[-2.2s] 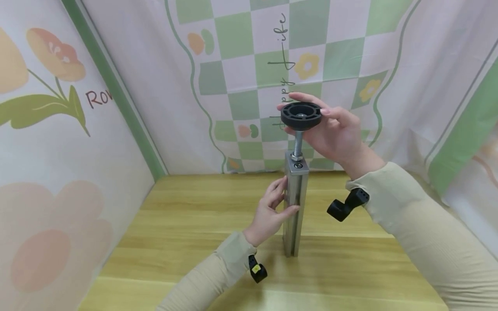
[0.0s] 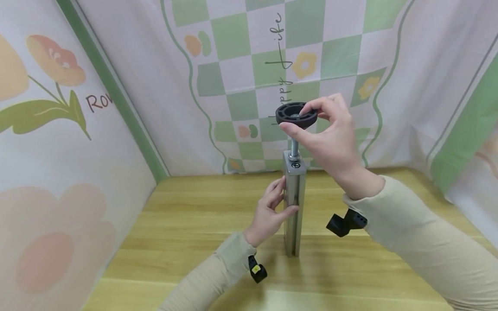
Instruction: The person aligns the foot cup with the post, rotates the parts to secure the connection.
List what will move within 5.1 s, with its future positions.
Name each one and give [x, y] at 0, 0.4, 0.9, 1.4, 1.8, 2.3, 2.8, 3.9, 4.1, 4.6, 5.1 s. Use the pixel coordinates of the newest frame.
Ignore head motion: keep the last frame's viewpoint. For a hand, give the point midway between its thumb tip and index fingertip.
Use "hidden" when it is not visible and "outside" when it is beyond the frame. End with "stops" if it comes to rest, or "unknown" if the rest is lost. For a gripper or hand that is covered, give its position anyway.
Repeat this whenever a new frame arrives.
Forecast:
right hand: [302, 121] [310, 103] [313, 98] [310, 105] [311, 106] [314, 110] [311, 113] [308, 115] [311, 109] [308, 98] [306, 105]

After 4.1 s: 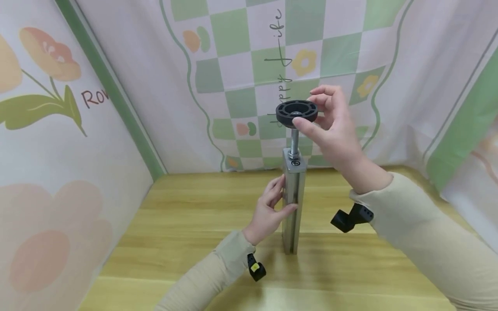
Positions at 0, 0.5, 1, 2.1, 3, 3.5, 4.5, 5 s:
right hand: [312, 106] [309, 95] [308, 102] [313, 107] [310, 113] [306, 114] [312, 96] [311, 98]

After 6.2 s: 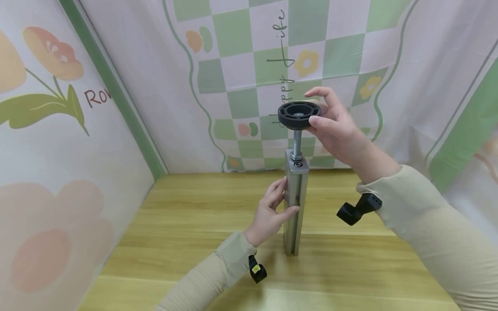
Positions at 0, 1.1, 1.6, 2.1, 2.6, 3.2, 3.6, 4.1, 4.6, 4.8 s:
right hand: [317, 106] [309, 112] [312, 98] [314, 100] [313, 104] [313, 110] [310, 112] [308, 112] [312, 98] [313, 94]

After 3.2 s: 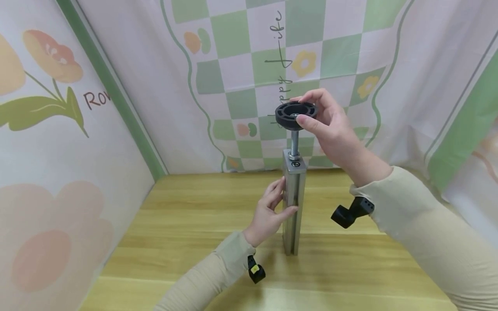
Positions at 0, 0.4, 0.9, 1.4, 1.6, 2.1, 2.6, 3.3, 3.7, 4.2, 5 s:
right hand: [310, 110] [306, 112] [305, 112] [309, 98] [310, 95] [310, 102] [310, 104] [314, 107] [309, 109] [306, 110] [307, 106]

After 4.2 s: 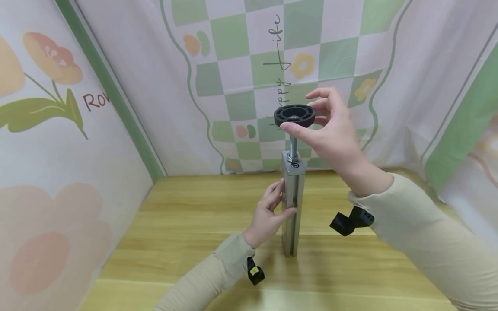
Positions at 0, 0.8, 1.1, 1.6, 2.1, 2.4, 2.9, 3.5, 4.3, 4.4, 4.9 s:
right hand: [304, 112] [306, 108] [312, 99] [311, 95] [307, 103] [309, 104] [310, 107] [310, 108] [308, 110] [306, 110] [304, 110]

